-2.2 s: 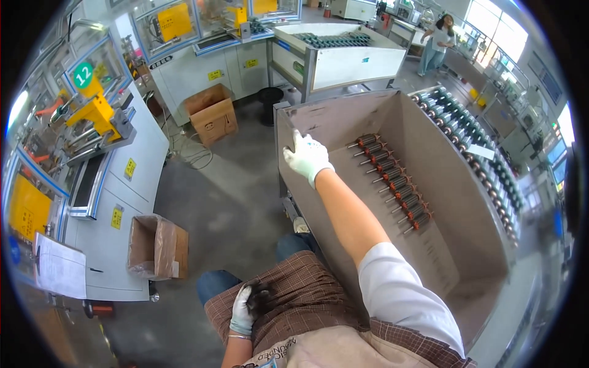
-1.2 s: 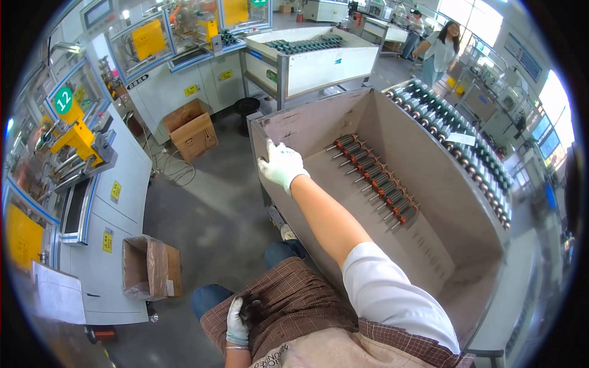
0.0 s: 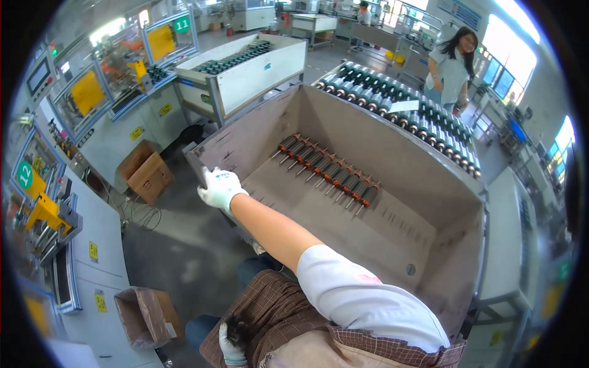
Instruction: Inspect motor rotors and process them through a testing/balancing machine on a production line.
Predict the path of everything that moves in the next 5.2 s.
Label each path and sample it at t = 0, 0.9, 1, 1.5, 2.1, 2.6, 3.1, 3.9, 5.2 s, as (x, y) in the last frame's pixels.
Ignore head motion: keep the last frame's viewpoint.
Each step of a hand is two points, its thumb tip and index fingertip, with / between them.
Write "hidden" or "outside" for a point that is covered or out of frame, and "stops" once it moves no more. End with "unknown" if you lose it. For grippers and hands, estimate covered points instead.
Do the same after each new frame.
right hand: (201, 188)/(209, 167) (240, 199)/(240, 183) (242, 200)/(241, 186) (243, 202)/(242, 189) (243, 202)/(241, 190) (243, 206)/(240, 192) (243, 205)/(240, 193) (242, 205)/(240, 193) (239, 208)/(237, 198)

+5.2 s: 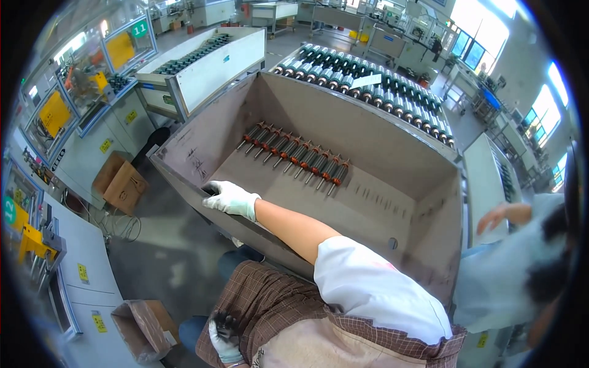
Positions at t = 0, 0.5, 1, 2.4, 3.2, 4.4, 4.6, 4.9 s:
right hand: (205, 203)/(203, 193) (206, 203)/(203, 194) (206, 203)/(204, 193) (210, 207)/(208, 190) (225, 193)/(215, 182) outside outside unknown

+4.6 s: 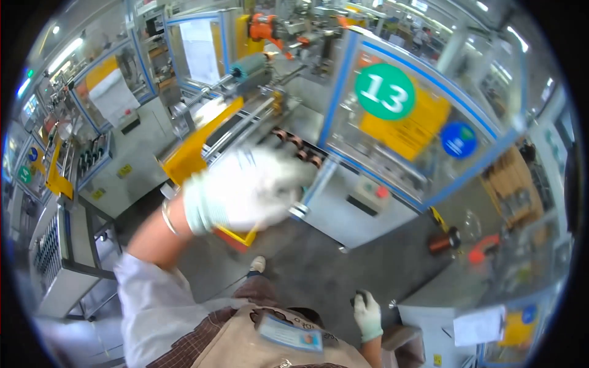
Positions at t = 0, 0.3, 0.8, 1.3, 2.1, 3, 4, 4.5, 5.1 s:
copper-wound rotor with orange ends: hidden (300, 27) (305, 37) (223, 91) (222, 128) (223, 129) (222, 129) (234, 127) (155, 194)
unwound rotor with teal ends: hidden (286, 155) (286, 155) (286, 155) (289, 156) (285, 159) (270, 69) (274, 71) (263, 82)
left hand: (282, 193)/(294, 175) (265, 63)/(268, 58) (303, 46)/(300, 54) (220, 103)/(224, 108) (223, 149)/(220, 136) (226, 149)/(222, 133) (227, 150)/(223, 135) (243, 145)/(237, 132) (156, 203)/(166, 206)
right hand: (359, 298)/(359, 293) (318, 232)/(319, 227) (303, 212)/(309, 208) (351, 199)/(362, 195) (282, 171)/(304, 147) (260, 172)/(294, 153) (280, 53)/(279, 54) (280, 56)/(280, 57) (287, 136)/(282, 137)

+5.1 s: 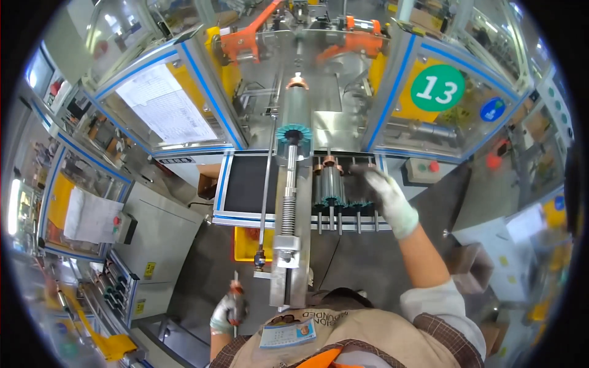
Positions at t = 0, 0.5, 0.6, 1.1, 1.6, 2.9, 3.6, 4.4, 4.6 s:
copper-wound rotor with orange ends: (236, 300) (445, 286) (480, 286) (499, 362) outside hidden hidden hidden hidden
copper-wound rotor with orange ends: hidden hidden hidden hidden hidden (564, 223) (529, 258) (525, 265) (524, 266)
left hand: (234, 301)/(240, 293) (414, 285)/(415, 267) (463, 286)/(467, 266) (505, 339)/(506, 336) (494, 359)/(491, 359) (562, 224)/(561, 226) (525, 270)/(522, 269) (520, 274)/(519, 264) (523, 274)/(524, 263)
right hand: (373, 176)/(355, 173) (451, 294)/(444, 288) (465, 301)/(460, 294) (487, 355)/(484, 357) outside unknown

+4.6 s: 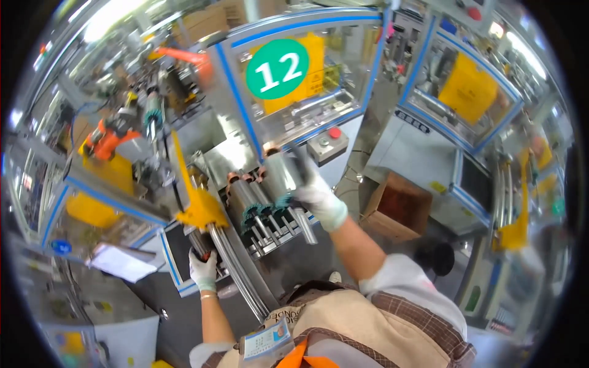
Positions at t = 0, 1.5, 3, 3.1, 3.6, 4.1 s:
copper-wound rotor with orange ends: (200, 247) (204, 238) (294, 337) (335, 353) outside outside
unwound rotor with teal ends: (283, 179) (164, 167) (166, 192) stops
left hand: (213, 252)/(194, 246) (220, 249)/(198, 245) (290, 342)/(305, 331) (335, 363)/(349, 344) outside outside
right hand: (298, 191)/(278, 157) (159, 145)/(161, 149) (347, 356)/(349, 344) outside/(360, 362) outside outside

